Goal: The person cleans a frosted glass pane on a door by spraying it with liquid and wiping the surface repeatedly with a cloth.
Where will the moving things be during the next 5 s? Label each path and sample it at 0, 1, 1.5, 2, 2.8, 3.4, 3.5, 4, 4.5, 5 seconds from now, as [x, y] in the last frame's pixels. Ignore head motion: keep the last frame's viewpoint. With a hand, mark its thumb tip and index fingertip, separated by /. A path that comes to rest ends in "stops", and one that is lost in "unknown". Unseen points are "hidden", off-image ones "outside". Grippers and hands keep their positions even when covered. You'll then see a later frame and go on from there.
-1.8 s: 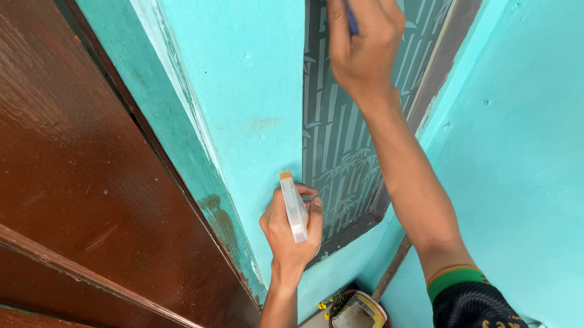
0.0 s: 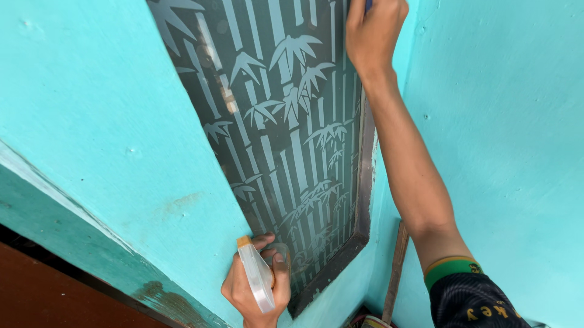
purple cleaning cloth: [369, 5] [246, 147] [250, 192] [214, 57] [266, 130] [293, 122] [256, 164] [349, 99] [359, 35] [397, 163]
clear spray bottle with orange nozzle: [262, 275] [249, 275] [249, 273] [246, 270] [260, 269] [264, 262] [263, 263] [263, 265] [282, 260] [347, 172]
left hand: [274, 252]/[262, 243] [261, 262]/[255, 243] [265, 260]/[255, 243] [263, 257]/[253, 243] [275, 256]/[268, 241] [277, 249]/[269, 235] [278, 249]/[269, 235] [277, 252]/[270, 239] [298, 250]/[294, 240] [358, 166]/[344, 171]
right hand: outside [257, 151]/[239, 147] [249, 203]/[240, 195] [217, 73]/[199, 64] [275, 149]/[260, 136] [300, 142]/[292, 125] [269, 166]/[256, 160] [352, 116]/[351, 95] [363, 53]/[364, 31] [394, 173]/[399, 156]

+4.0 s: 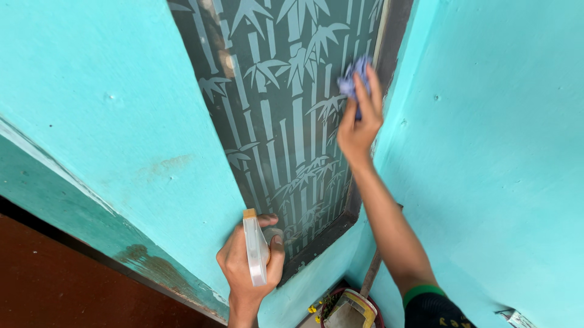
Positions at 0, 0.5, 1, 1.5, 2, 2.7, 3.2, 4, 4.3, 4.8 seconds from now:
purple cleaning cloth: [356, 79] [373, 7] [399, 150] [378, 44] [353, 117] [356, 107] [336, 84] [340, 136] [359, 46] [349, 113]
clear spray bottle with orange nozzle: [258, 249] [278, 245] [348, 157] [329, 212] [275, 275] [278, 288] [276, 287] [279, 279] [287, 275] [285, 274]
left hand: [273, 237]/[266, 223] [295, 235]/[291, 225] [361, 152]/[346, 156] [337, 202]/[331, 193] [281, 262]/[273, 243] [284, 278]/[285, 262] [284, 283]/[283, 265] [287, 270]/[283, 258] [293, 268]/[289, 256] [293, 267]/[288, 254]
right hand: [358, 98]/[358, 74] [375, 28]/[379, 2] [395, 160]/[402, 143] [383, 64]/[384, 39] [359, 124]/[356, 104] [353, 129]/[352, 110] [337, 108]/[332, 88] [342, 145]/[344, 125] [365, 70]/[364, 43] [359, 121]/[357, 98]

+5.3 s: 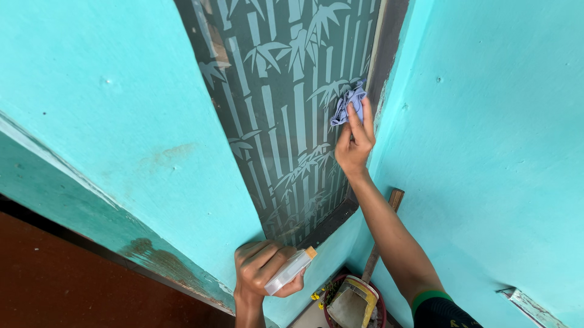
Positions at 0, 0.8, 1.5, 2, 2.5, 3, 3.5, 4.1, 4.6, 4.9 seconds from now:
purple cleaning cloth: [349, 105] [324, 62] [258, 181] [247, 164] [277, 126] [305, 91] [291, 135] [352, 81] [350, 126] [364, 53]
clear spray bottle with orange nozzle: [289, 271] [274, 292] [272, 280] [274, 281] [271, 279] [270, 282] [277, 276] [275, 276] [278, 273] [276, 271]
left hand: [297, 264]/[290, 251] [285, 280]/[276, 269] [283, 270]/[275, 261] [280, 272]/[273, 265] [279, 276]/[270, 263] [279, 273]/[271, 261] [284, 266]/[277, 256] [281, 264]/[276, 259] [281, 261]/[277, 251] [282, 261]/[275, 251]
right hand: [355, 114]/[355, 92] [323, 96]/[315, 74] [253, 192]/[245, 192] [248, 173]/[233, 173] outside [318, 106]/[300, 91] [298, 140]/[281, 142] [358, 97]/[359, 73] [355, 131]/[360, 111] [369, 75]/[373, 48]

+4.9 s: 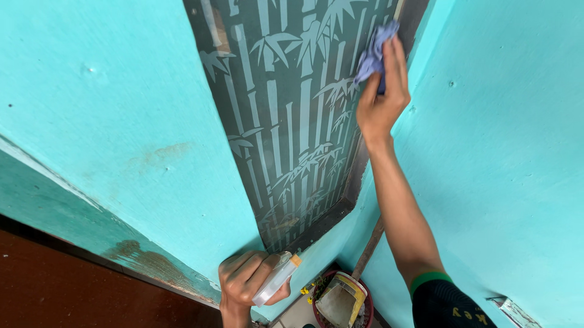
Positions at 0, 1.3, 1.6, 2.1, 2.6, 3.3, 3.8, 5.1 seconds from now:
purple cleaning cloth: [376, 55] [289, 157] [358, 101] [322, 108] [306, 163] [409, 202] [369, 75] [268, 180]
clear spray bottle with orange nozzle: [276, 279] [278, 287] [276, 286] [275, 289] [313, 267] [334, 217] [287, 262] [230, 287]
left hand: [281, 269]/[275, 258] [285, 277]/[279, 267] [284, 279]/[279, 265] [270, 277]/[272, 258] [321, 257]/[314, 239] [348, 195]/[332, 195] [302, 246]/[291, 241] [246, 273]/[241, 262]
right hand: [381, 78]/[387, 50] [299, 170]/[296, 154] [357, 115]/[367, 92] [334, 121]/[334, 100] [322, 169]/[317, 154] [409, 213]/[417, 196] [379, 93]/[382, 66] [271, 186]/[270, 171]

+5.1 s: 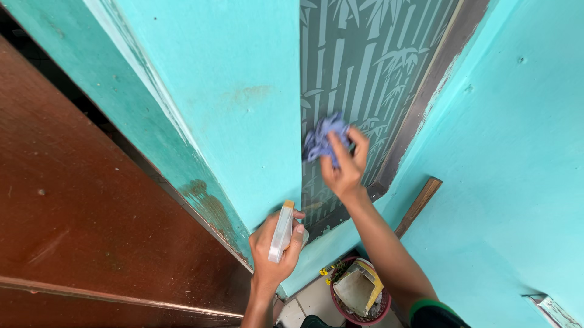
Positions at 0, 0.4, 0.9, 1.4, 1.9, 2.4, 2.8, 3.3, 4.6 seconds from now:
purple cleaning cloth: [327, 138] [317, 176] [320, 136] [321, 95] [323, 106] [431, 88] [349, 137] [379, 125] [369, 95]
clear spray bottle with orange nozzle: [284, 234] [287, 225] [291, 225] [293, 226] [299, 224] stops
left hand: [300, 223]/[296, 212] [301, 218]/[298, 207] [303, 216]/[299, 204] [305, 217]/[301, 204] [312, 214]/[307, 204] [309, 214]/[303, 202] [311, 216]/[307, 204] stops
right hand: [327, 146]/[332, 129] [313, 187]/[312, 175] [319, 149]/[317, 137] [328, 103]/[323, 89] [319, 126]/[317, 110] [422, 102]/[442, 85] [346, 155]/[351, 138] [370, 135]/[387, 122] [375, 108]/[380, 89]

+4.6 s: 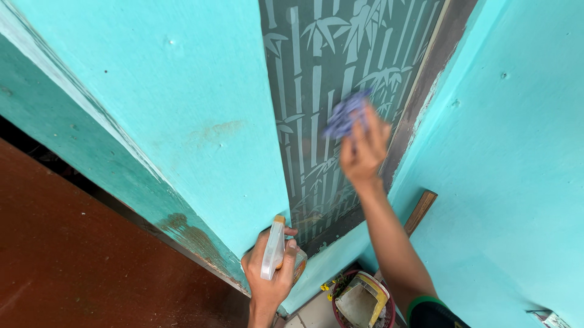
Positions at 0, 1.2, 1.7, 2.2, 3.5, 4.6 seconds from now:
purple cleaning cloth: [347, 116] [428, 63] [423, 51] [430, 43] [306, 107] [305, 208]
right hand: [354, 128]/[357, 110] [417, 75]/[441, 54] [406, 72]/[428, 43] [423, 57]/[441, 31] [319, 130]/[308, 117] [301, 211]/[293, 210]

